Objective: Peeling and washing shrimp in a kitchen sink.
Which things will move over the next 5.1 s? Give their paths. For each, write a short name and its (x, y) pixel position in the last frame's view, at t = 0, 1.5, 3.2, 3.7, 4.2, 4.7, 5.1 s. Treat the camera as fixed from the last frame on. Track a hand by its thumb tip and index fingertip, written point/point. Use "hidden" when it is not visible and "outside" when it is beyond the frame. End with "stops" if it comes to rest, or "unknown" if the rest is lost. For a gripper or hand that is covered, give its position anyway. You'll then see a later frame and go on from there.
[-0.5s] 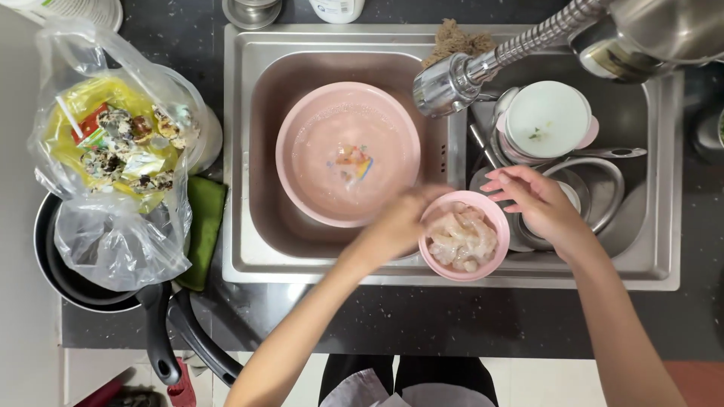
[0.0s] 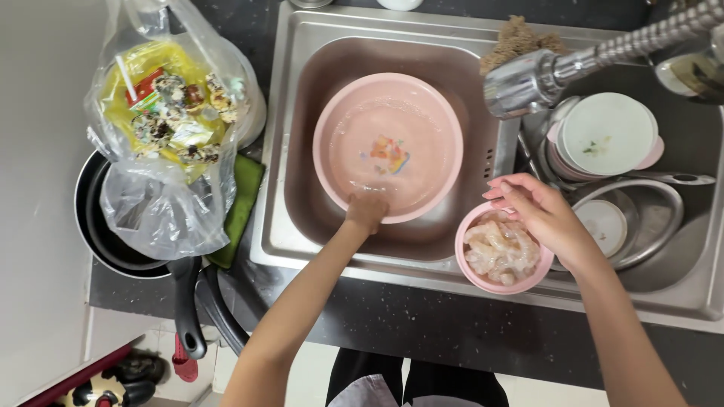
large pink plastic basin: (388, 148) (395, 184) (398, 165) (384, 221) stops
small pink bowl of shrimp: (503, 246) (503, 246) (503, 246) (479, 244) (486, 250) (357, 166) (337, 133)
left hand: (374, 215)/(380, 204) (388, 204)/(378, 205) (406, 224)/(410, 201) (518, 254)/(505, 215) (469, 219)/(424, 178) (420, 145)/(398, 119) (416, 145)/(400, 110)
right hand: (506, 185)/(493, 185) (550, 216)/(521, 210) (551, 257)/(544, 230) (490, 223)/(485, 221) (481, 243)/(497, 208) (372, 243)/(377, 188) (360, 246)/(368, 183)

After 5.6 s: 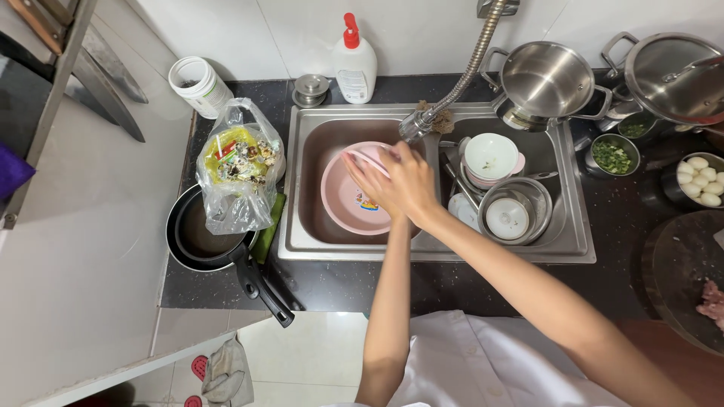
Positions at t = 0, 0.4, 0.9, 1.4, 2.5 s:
large pink plastic basin: (364, 190) (364, 190) (364, 190) (360, 194) (332, 137)
small pink bowl of shrimp: (371, 162) (379, 143) (438, 213) (431, 239) (425, 232)
left hand: (380, 157)/(345, 149) (371, 144)/(344, 123) (396, 181)/(392, 173) (343, 228)/(342, 234) (334, 157)/(341, 150)
right hand: (371, 167)/(375, 147) (387, 152)/(393, 131) (458, 215)/(451, 219) (455, 232)/(448, 237) (451, 207)/(448, 210)

